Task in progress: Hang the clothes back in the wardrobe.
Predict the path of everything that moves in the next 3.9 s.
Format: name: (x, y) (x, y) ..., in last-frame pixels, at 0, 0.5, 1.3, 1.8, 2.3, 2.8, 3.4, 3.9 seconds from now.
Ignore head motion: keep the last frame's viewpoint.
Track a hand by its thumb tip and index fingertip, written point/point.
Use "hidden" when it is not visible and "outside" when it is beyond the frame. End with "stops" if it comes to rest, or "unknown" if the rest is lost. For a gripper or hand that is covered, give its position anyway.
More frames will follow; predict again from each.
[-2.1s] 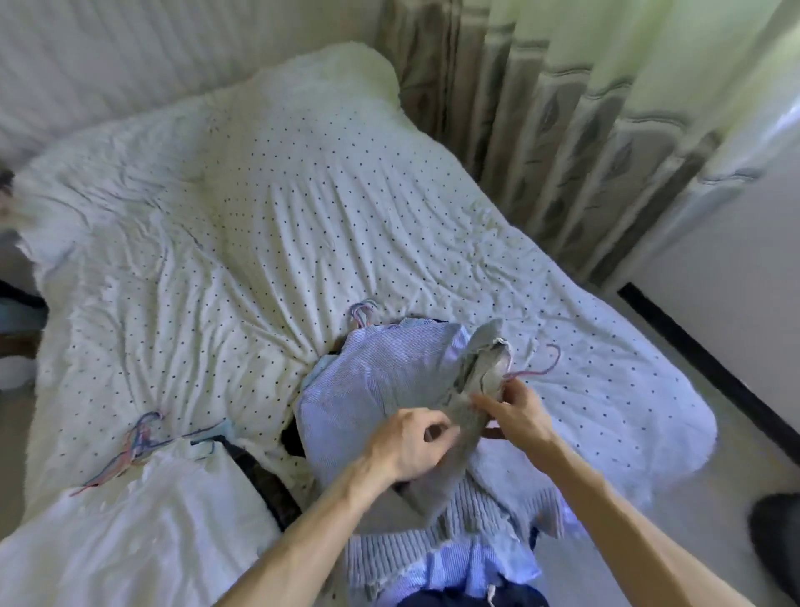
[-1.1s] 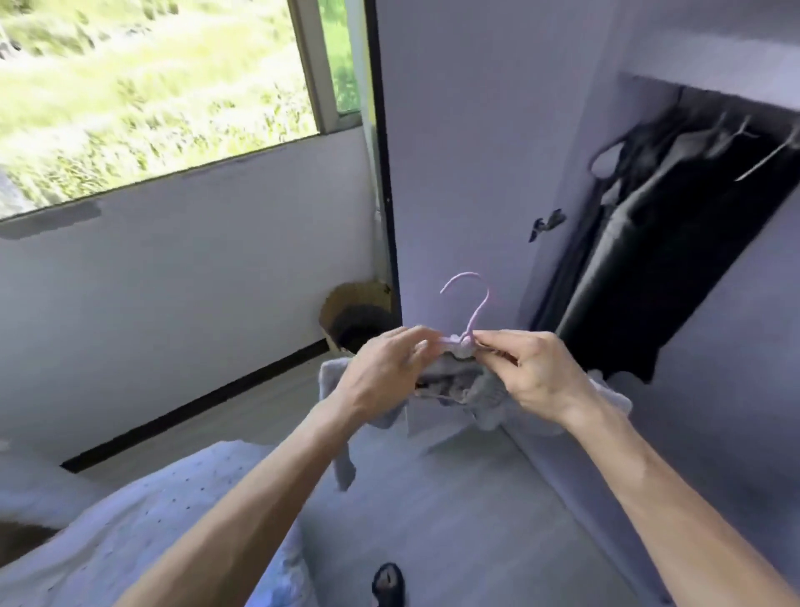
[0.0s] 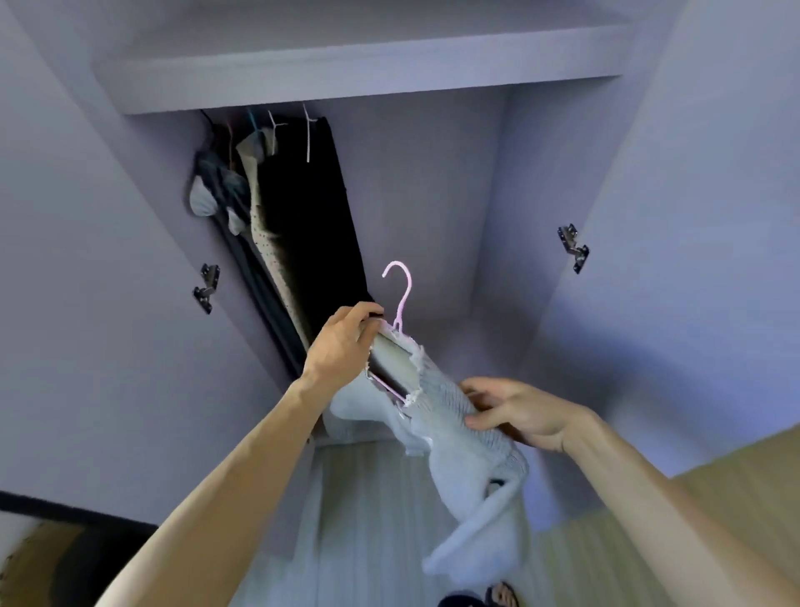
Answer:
grey knit cardigan on pink hanger: (450, 444) (432, 407) (369, 246) (359, 266) (333, 259) (338, 310) stops
left hand: (374, 321)/(381, 309) (243, 259)/(242, 225) (151, 203)/(126, 153) (150, 207)/(128, 157) (152, 245)/(140, 184) outside outside outside
right hand: (466, 428)/(448, 407) (420, 339)/(416, 335) (354, 172)/(349, 172) (325, 204)/(334, 175) (312, 209)/(318, 187) (275, 457)/(247, 456) outside outside

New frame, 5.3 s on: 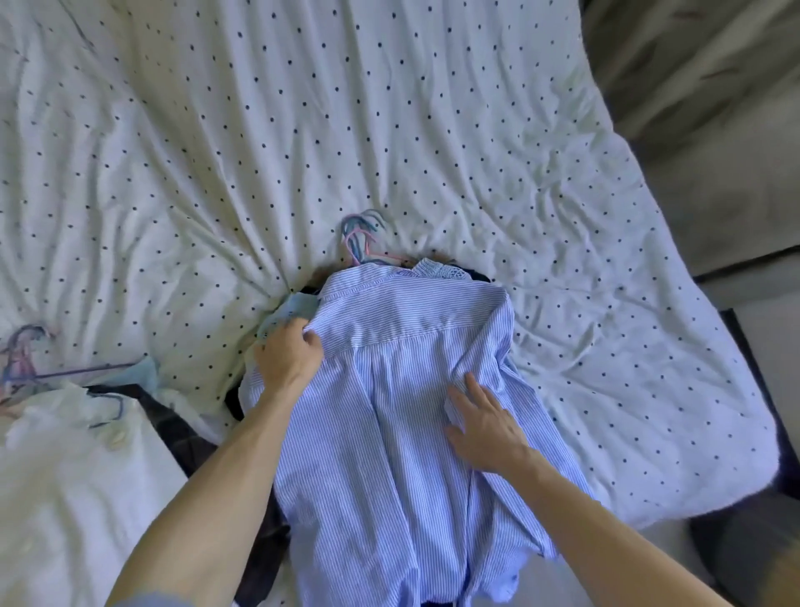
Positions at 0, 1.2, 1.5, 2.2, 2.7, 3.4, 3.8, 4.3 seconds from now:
blue striped shirt on pink hanger: (400, 432) outside hidden hidden hidden hidden hidden outside
right hand: (449, 425)/(451, 380) outside unknown

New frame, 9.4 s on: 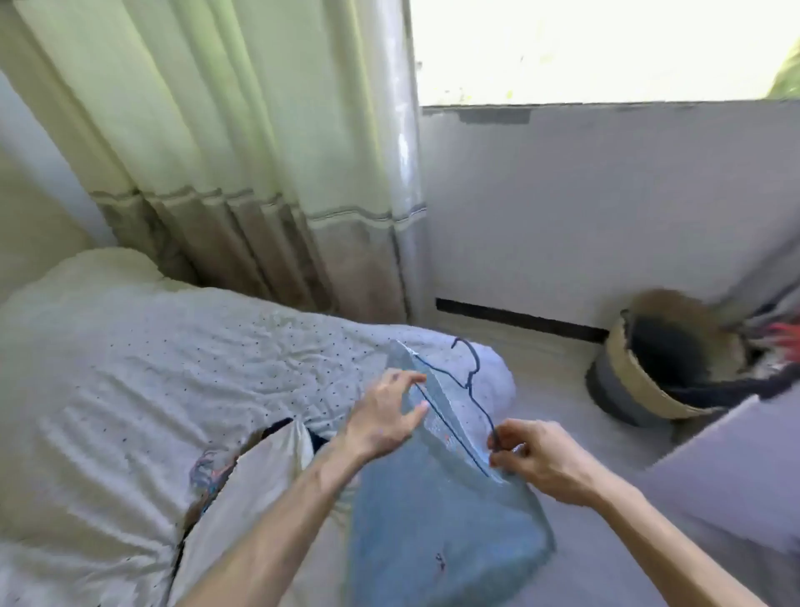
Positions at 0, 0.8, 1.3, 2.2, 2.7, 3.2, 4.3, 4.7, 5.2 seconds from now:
light blue knit sweater on blue hanger: (438, 513) outside outside outside outside outside outside stops
left hand: (425, 405)/(424, 381) outside unknown
right hand: (496, 462)/(495, 457) outside unknown

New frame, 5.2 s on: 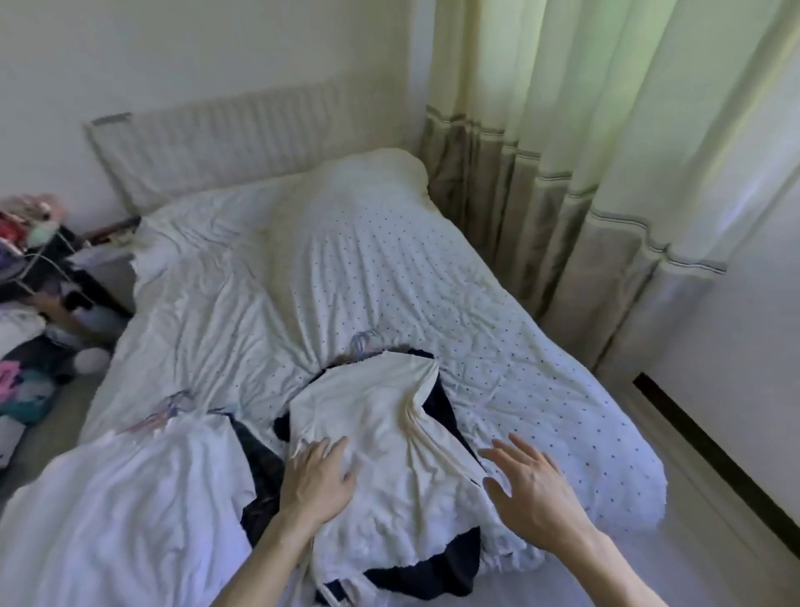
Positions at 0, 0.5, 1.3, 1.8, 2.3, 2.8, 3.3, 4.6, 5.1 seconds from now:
cream long-sleeved top on blue hanger: (388, 457) (388, 457) (388, 457) (374, 442) (370, 472) (470, 511) outside hidden hidden
left hand: (353, 464)/(344, 433) (334, 519)/(328, 495) (319, 382)/(311, 373) (314, 379)/(313, 380) (347, 436)/(354, 437) (524, 417)/(546, 391) outside unknown
right hand: (482, 471)/(476, 440) (456, 482)/(447, 462) (386, 408)/(390, 390) (384, 406)/(396, 408) (373, 402)/(370, 405) (550, 465)/(545, 453) outside unknown

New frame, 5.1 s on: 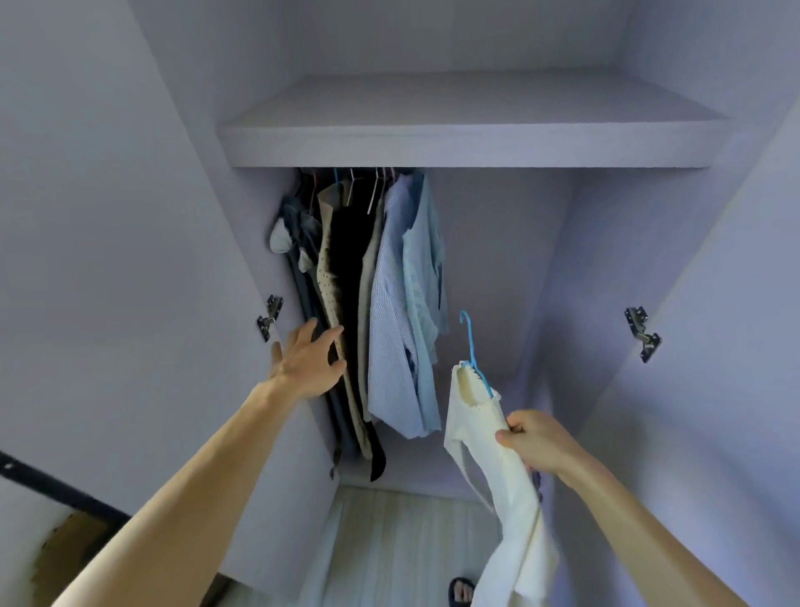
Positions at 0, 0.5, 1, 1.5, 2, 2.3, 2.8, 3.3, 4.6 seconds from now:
cream long-sleeved top on blue hanger: (506, 501) (451, 350) (443, 296) (429, 302) (428, 277) (428, 277) hidden hidden hidden
left hand: (342, 358)/(338, 322) (213, 268)/(190, 222) (206, 267)/(181, 226) (206, 286)/(191, 240) (224, 505)/(185, 471) outside unknown
right hand: (502, 436)/(517, 444) (456, 273)/(459, 283) (430, 229)/(433, 234) (413, 259)/(426, 244) (353, 391)/(343, 376) outside unknown

